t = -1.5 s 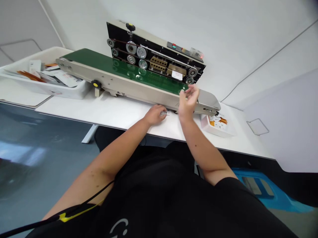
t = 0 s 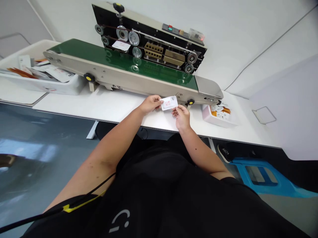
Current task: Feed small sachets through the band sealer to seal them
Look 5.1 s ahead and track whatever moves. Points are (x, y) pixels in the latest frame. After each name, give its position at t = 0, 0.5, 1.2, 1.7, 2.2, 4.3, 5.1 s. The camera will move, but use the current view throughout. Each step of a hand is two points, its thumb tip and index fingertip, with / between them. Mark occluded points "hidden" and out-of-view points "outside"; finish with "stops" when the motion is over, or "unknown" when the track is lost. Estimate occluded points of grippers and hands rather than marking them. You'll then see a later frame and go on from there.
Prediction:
small white printed sachet: (169, 102) (169, 103) (164, 114) (168, 111) (197, 68) (147, 54) (147, 54)
right hand: (176, 108)/(176, 106) (178, 105)/(177, 108) (172, 109)/(172, 112) (176, 105)/(173, 109) (197, 72)/(198, 77) unknown

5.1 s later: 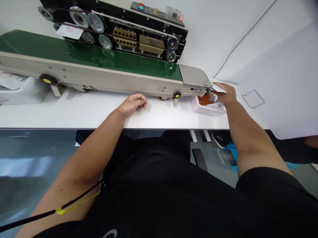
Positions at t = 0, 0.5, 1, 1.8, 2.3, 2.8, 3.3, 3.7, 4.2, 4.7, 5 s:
bunch of white and orange sachets: hidden (235, 79) (207, 90) (150, 114) (152, 112) (153, 112) (154, 113) (153, 113) (149, 114) (144, 119) (144, 119)
small white printed sachet: hidden hidden hidden hidden hidden hidden hidden hidden (146, 97) (153, 105) (152, 112)
left hand: (146, 103)/(145, 103) (146, 103)/(145, 103) (145, 101)/(145, 99) (151, 112)/(153, 103) (149, 111)/(151, 102) (145, 104)/(150, 102) (146, 105)/(151, 100) (146, 104)/(149, 102) (143, 95)/(141, 97) (147, 104)/(146, 100) (149, 105)/(148, 103)

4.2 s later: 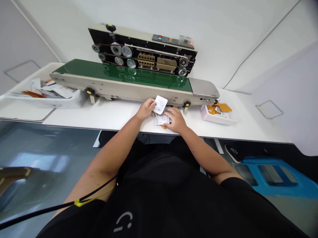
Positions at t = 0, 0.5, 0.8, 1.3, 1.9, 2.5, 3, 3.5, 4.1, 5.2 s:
small white printed sachet: (160, 104) (166, 112) (164, 117) (164, 119) (167, 118) (166, 118) (166, 119) (167, 121) (167, 121) (171, 119)
left hand: (157, 102)/(155, 105) (160, 110)/(160, 107) (162, 112)/(161, 110) (162, 112)/(161, 113) (160, 114)/(160, 115) (162, 114)/(161, 116) (162, 115)/(162, 116) (160, 120)/(162, 119) (160, 121)/(162, 120) (163, 119)/(167, 117)
right hand: (160, 124)/(162, 114) (167, 109)/(167, 107) (166, 115)/(164, 112) (166, 116)/(164, 113) (169, 113)/(169, 113) (170, 114)/(169, 113) (170, 115)/(169, 113) (170, 114)/(170, 114) stops

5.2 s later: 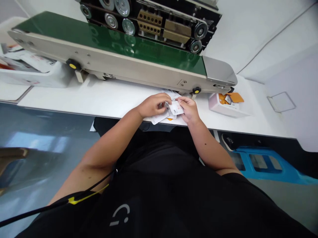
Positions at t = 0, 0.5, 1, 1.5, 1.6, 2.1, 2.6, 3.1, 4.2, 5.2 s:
small white printed sachet: (175, 108) (177, 110) (177, 113) (177, 111) (178, 111) (176, 102) (176, 102) (176, 101) (175, 98) (179, 96)
right hand: (177, 100)/(177, 100) (174, 102)/(173, 102) (173, 105)/(173, 104) (175, 103)/(174, 103) (175, 102)/(175, 103) (180, 102)/(180, 100) (178, 101)/(178, 99) (177, 101)/(177, 99) (180, 99)/(179, 97) (183, 97)/(182, 95)

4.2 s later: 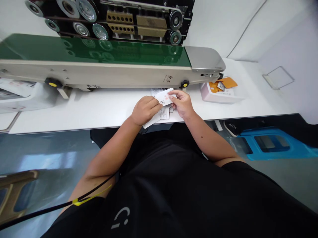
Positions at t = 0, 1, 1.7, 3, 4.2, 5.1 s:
left hand: (160, 108)/(163, 108) (160, 105)/(158, 106) (161, 104)/(159, 103) (161, 105)/(161, 102) (156, 99)/(155, 97) (154, 99)/(154, 102)
right hand: (169, 96)/(169, 94) (172, 94)/(171, 92) (171, 95)/(170, 92) (172, 94)/(171, 90) (166, 101)/(168, 104) (167, 100)/(166, 102)

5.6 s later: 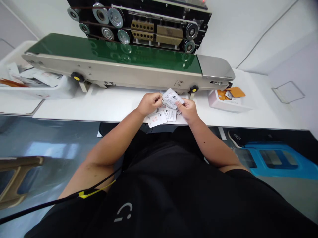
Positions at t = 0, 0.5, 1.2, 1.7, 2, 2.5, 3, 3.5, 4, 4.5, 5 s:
small white printed sachet: (172, 99) (172, 98) (172, 99) (170, 98) (168, 100) (169, 104) (167, 102) (164, 101) (156, 99) (161, 93) (163, 96)
left hand: (162, 100)/(162, 104) (161, 101)/(162, 104) (162, 101)/(162, 103) (165, 95)/(161, 99) (164, 94)/(160, 98) (165, 96)/(159, 100) (164, 94)/(160, 96) (162, 90)/(158, 95) (153, 87)/(154, 89) (155, 86)/(153, 91) (158, 89)/(156, 93)
right hand: (175, 102)/(174, 104) (176, 101)/(174, 103) (175, 101)/(174, 103) (173, 103)/(172, 105) (171, 101)/(171, 101) (171, 94)/(172, 96) (170, 94)/(171, 95) (169, 91)/(170, 93) (155, 97)/(156, 99) (160, 91)/(166, 91) (161, 96)/(165, 95)

